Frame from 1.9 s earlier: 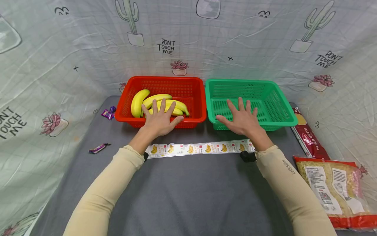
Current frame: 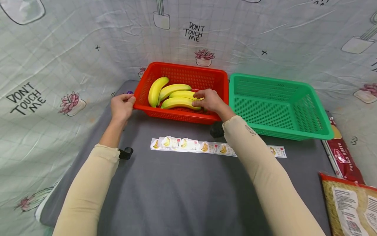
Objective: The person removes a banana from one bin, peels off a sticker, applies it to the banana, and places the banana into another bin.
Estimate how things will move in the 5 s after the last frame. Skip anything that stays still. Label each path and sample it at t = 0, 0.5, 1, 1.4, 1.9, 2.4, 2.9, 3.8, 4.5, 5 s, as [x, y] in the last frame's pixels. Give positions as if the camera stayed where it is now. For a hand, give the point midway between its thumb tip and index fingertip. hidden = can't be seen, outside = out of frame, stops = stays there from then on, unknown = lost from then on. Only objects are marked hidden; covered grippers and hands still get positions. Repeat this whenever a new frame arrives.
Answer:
yellow banana: [180, 102] [180, 102] [179, 102] [181, 99] [190, 90] [201, 138] [208, 163] stops
white banana label sticker: [171, 142] [171, 142] [171, 142] [171, 142] [171, 142] [171, 142] [171, 142] [171, 142] [171, 142] [177, 136]
left hand: [132, 96] [132, 96] [132, 97] [133, 96] [133, 95] [133, 95] [133, 95] [149, 124] [162, 139] [166, 135]
right hand: [191, 100] [190, 102] [190, 103] [194, 100] [208, 95] [220, 143] [224, 168] [224, 167] [224, 168] [223, 150]

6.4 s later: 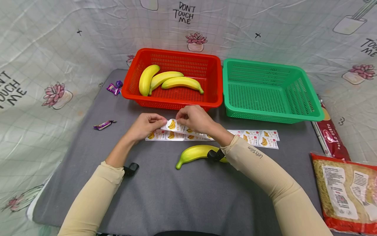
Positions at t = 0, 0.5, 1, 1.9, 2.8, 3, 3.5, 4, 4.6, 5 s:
white banana label sticker: [176, 125] [176, 125] [176, 125] [192, 125] [194, 127] [197, 128] [203, 128] [207, 143] [206, 149] [206, 147]
left hand: [165, 123] [164, 122] [162, 122] [156, 127] [189, 122] [190, 122] [195, 127] [197, 144] [197, 149] [197, 147]
right hand: [176, 121] [175, 121] [177, 121] [193, 122] [196, 123] [199, 123] [208, 134] [213, 147] [212, 152] [212, 151]

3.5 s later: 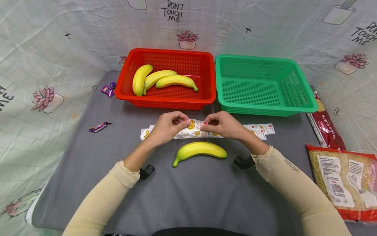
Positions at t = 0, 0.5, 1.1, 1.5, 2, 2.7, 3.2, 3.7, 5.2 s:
yellow banana: [200, 148] [200, 148] [200, 148] [200, 151] [200, 150] [199, 149] [200, 148] [201, 148] [240, 95]
white banana label sticker: [196, 125] [201, 140] [201, 146] [201, 144] [200, 145] [200, 145] [200, 145] [200, 145] [239, 92]
left hand: [188, 124] [192, 142] [192, 147] [192, 145] [196, 148] [197, 148] [196, 148] [196, 148] [231, 94]
right hand: [202, 131] [208, 144] [207, 148] [207, 148] [207, 148] [204, 147] [205, 147] [234, 119] [313, 100]

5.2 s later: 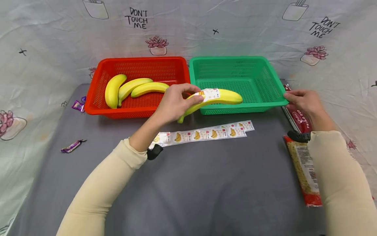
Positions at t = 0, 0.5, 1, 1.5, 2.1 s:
yellow banana: [211, 97] [238, 91] [239, 97] [238, 100] [236, 101]
white banana label sticker: [209, 94] [239, 88] [241, 95] [240, 98] [237, 99]
left hand: [202, 97] [232, 85] [235, 91] [234, 96] [233, 91]

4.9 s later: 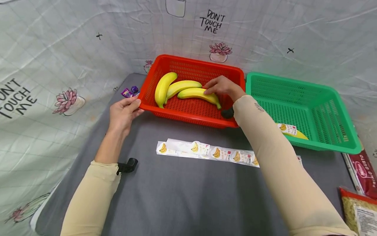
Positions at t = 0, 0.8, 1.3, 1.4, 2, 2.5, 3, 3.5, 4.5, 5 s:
yellow banana: [200, 93] [202, 87] [209, 77] [213, 79] [227, 139] [231, 171] stops
long white sticker strip: [229, 153] [229, 153] [229, 153] [229, 153] [229, 153] [229, 153] [229, 153] [229, 153] [235, 150] [238, 150]
white banana label sticker: [200, 148] [200, 148] [200, 148] [200, 148] [200, 148] [200, 148] [200, 148] [200, 148] [203, 146] [207, 144]
left hand: [139, 98] [139, 98] [140, 97] [140, 97] [141, 97] [141, 97] [141, 98] [175, 127] [191, 143] [194, 140]
right hand: [204, 89] [207, 83] [216, 75] [220, 77] [237, 139] [236, 171] [234, 172] stops

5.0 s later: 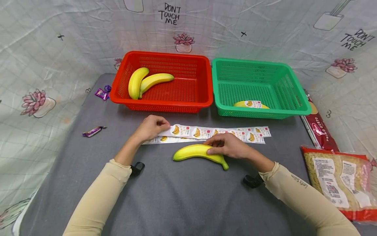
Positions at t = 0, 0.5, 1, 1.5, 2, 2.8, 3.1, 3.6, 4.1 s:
white banana label sticker: [181, 130] [184, 129] [185, 129] [186, 129] [186, 127] [190, 130] [191, 131] [195, 129] [198, 142]
left hand: [168, 128] [171, 126] [173, 126] [172, 127] [168, 127] [183, 126] [185, 127] [187, 127] [190, 141]
right hand: [204, 149] [191, 123] [184, 126] [185, 125] [186, 123] [190, 126] [191, 127] [201, 133] [207, 146]

